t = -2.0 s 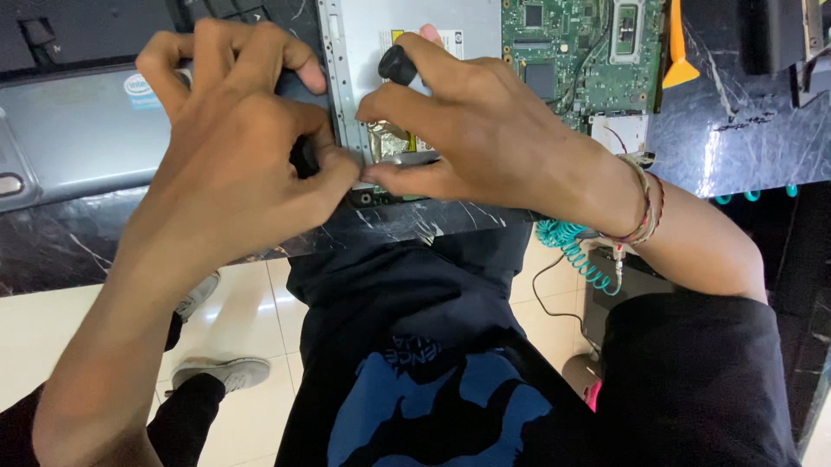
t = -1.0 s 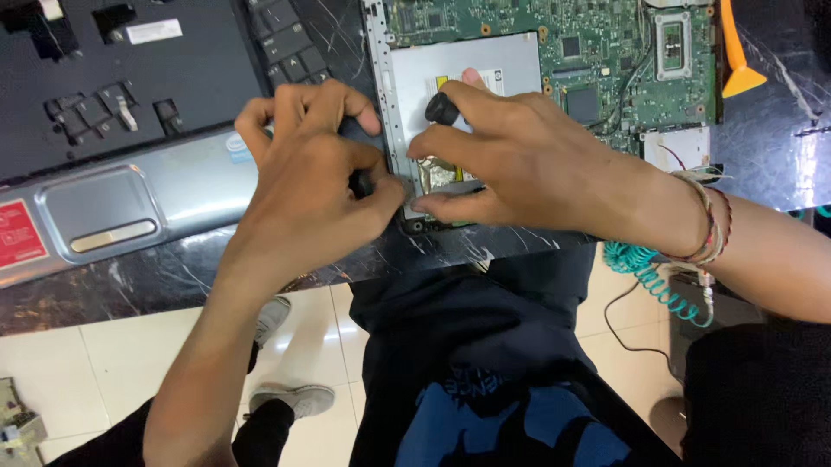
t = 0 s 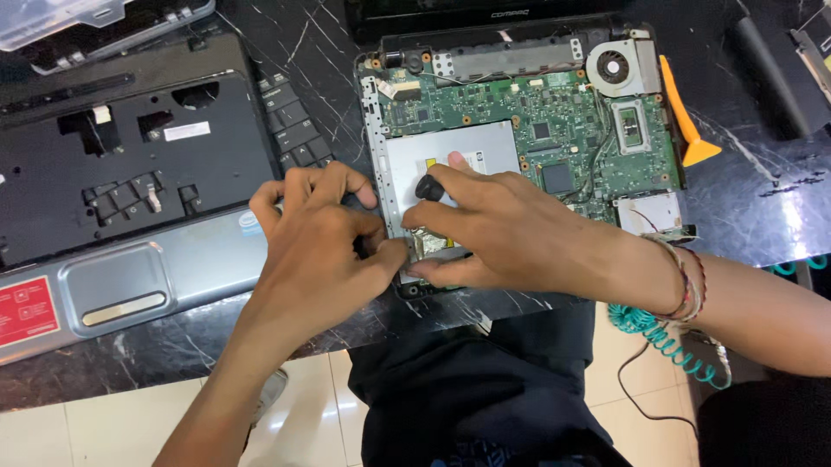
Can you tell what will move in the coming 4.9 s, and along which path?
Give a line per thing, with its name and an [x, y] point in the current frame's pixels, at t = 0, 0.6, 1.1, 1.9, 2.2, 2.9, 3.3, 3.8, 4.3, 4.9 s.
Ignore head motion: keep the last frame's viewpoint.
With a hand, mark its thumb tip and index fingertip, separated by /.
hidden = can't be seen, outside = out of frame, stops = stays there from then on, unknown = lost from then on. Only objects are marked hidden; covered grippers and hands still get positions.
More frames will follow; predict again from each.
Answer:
left hand: [393, 243]/[373, 280] [394, 246]/[376, 282] [390, 254]/[369, 259] [400, 270]/[374, 272] [399, 276]/[371, 270] [393, 264]/[373, 248] [395, 257]/[379, 265] [377, 242]/[379, 260] [406, 242]/[372, 270] [390, 218]/[371, 257]

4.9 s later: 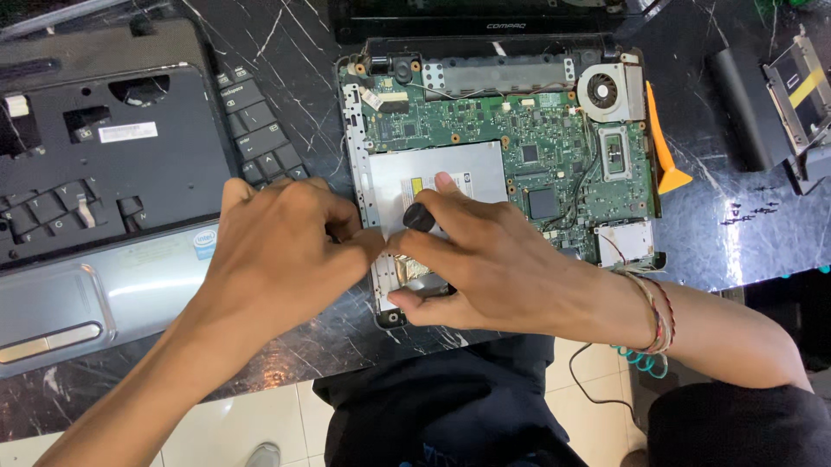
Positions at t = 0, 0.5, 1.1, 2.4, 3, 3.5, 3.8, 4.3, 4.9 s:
black and silver precision screwdriver: [426, 223] [429, 215] [398, 100] [425, 196] [573, 173] [682, 258] [587, 254] [590, 245] [766, 247]
left hand: [369, 234]/[348, 276] [350, 239]/[343, 266] [363, 209]/[370, 72] [365, 234]/[372, 92] [417, 213]/[437, 179] [461, 228]/[476, 217] [435, 198]/[452, 181] [452, 217]/[470, 194] [656, 222]/[658, 221]
right hand: [395, 291]/[406, 245] [396, 293]/[400, 247] [470, 203]/[482, 129] [445, 279]/[444, 237] [545, 202]/[622, 194] [585, 225]/[627, 219] [532, 258]/[554, 241] [529, 256]/[557, 217] [693, 202]/[696, 193]

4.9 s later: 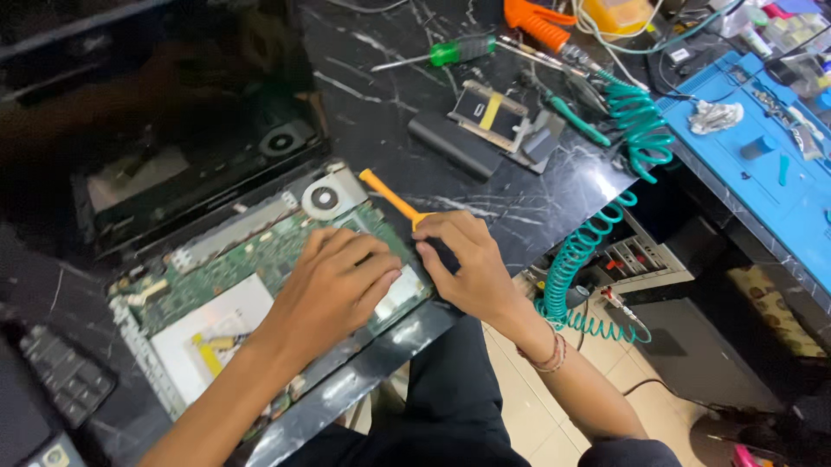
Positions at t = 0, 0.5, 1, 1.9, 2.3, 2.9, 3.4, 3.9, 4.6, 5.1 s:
orange plastic pry tool: [400, 205] [418, 206] [391, 258] [179, 387] [176, 389] [237, 415] [233, 399] [241, 416] [244, 387] [239, 402]
left hand: [392, 274]/[396, 272] [395, 239]/[403, 225] [297, 293]/[305, 269] [164, 386]/[142, 340] [172, 404]/[149, 344] [178, 405]/[145, 352] [172, 405]/[143, 354] [172, 408]/[146, 355] [157, 399]/[131, 344] [163, 396]/[134, 338]
right hand: [419, 243]/[415, 237] [432, 227]/[440, 220] [401, 238]/[408, 238] [196, 396]/[201, 362] [190, 395]/[200, 372] [258, 425]/[203, 437] [251, 405]/[208, 426] [263, 415]/[210, 426] [251, 395]/[217, 417] [255, 411]/[217, 430]

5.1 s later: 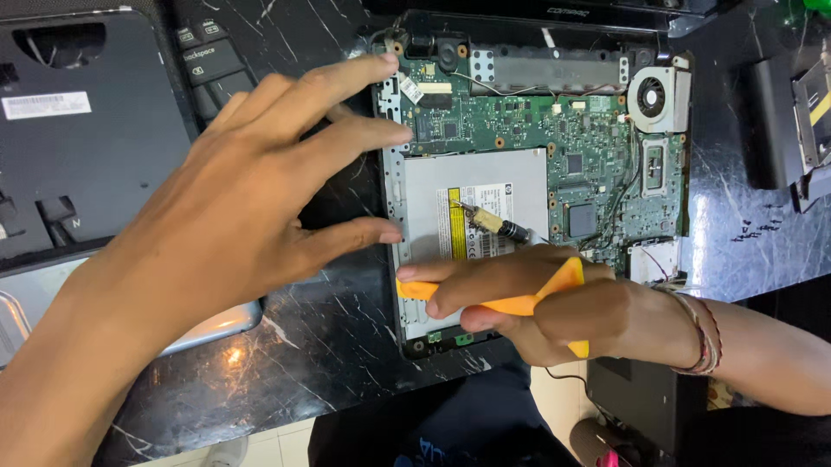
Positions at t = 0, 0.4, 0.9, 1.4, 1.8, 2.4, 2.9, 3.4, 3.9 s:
orange plastic pry tool: [496, 302] [494, 311] [488, 323] [482, 272] [473, 340] [445, 276] [472, 315] [467, 327] [465, 321]
left hand: [388, 236]/[397, 139] [389, 257]/[401, 139] [388, 256]/[402, 139] [387, 251]/[410, 145] [386, 252]/[407, 142] [378, 222]/[405, 144] [384, 236]/[406, 144] [385, 235]/[403, 141] [384, 228]/[412, 125]
right hand: [481, 313]/[438, 312] [511, 339]/[430, 311] [525, 357]/[423, 325] [496, 283]/[531, 312] [488, 394]/[443, 337] [440, 285]/[440, 305] [423, 333]/[428, 268] [416, 333]/[432, 270] [417, 333]/[430, 274]

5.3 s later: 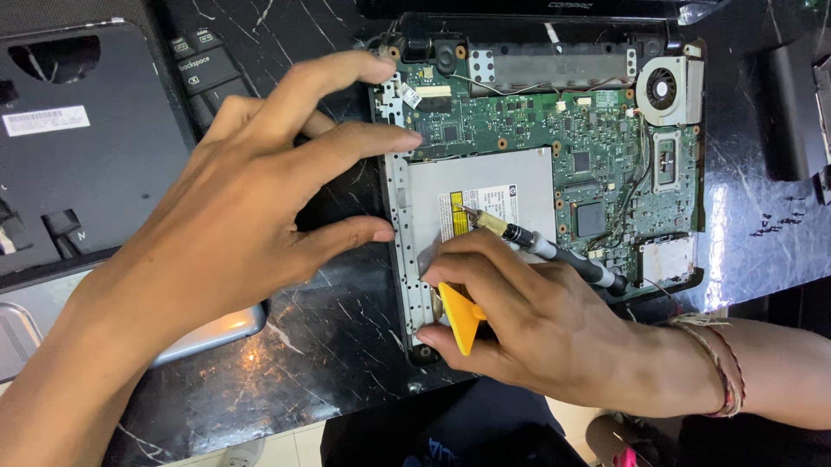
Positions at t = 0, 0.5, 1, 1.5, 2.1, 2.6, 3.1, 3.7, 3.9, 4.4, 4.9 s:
orange plastic pry tool: [470, 314] [478, 310] [482, 315] [490, 308] [471, 312] [476, 299] [477, 293] [478, 293] [477, 292] [470, 217] [462, 213]
left hand: [383, 238]/[413, 147] [362, 212]/[407, 150] [386, 203]/[408, 128] [382, 205]/[395, 119] [383, 191]/[385, 128] [347, 151]/[389, 132] [314, 135]/[392, 129] [321, 130]/[394, 127] [328, 131]/[393, 126] [322, 136]/[387, 138] [318, 145]/[383, 147]
right hand: [426, 339]/[438, 273] [429, 338]/[440, 280] [431, 331]/[438, 280] [427, 328]/[438, 280] [406, 335]/[441, 284] [420, 303]/[440, 281] [422, 300]/[441, 282] [423, 302]/[442, 282] [424, 299]/[438, 273] [401, 218]/[433, 232] [397, 222]/[446, 252]

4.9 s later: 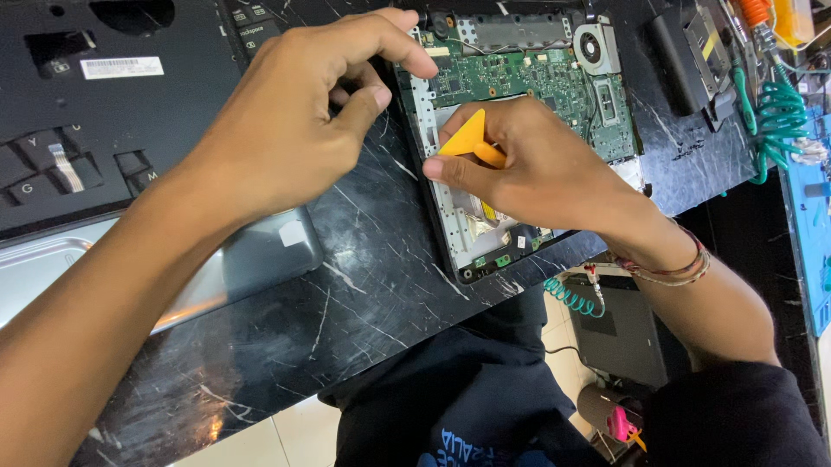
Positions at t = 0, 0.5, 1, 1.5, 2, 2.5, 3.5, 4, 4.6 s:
orange plastic pry tool: [479, 145] [483, 154] [491, 176] [493, 177] [507, 189] [507, 196] stops
left hand: [365, 93]/[424, 82] [368, 93]/[423, 82] [369, 94]/[424, 82] [373, 96]/[425, 81] [398, 134]/[420, 102] [392, 141]/[436, 104] [418, 205]/[404, 116] [404, 172]/[407, 74] [416, 180]/[413, 66]
right hand: [425, 166]/[470, 184] [426, 185]/[460, 192] [436, 220]/[475, 224] [439, 221]/[470, 223] [453, 233]/[460, 226] [458, 242]/[473, 227] [457, 242]/[478, 230] stops

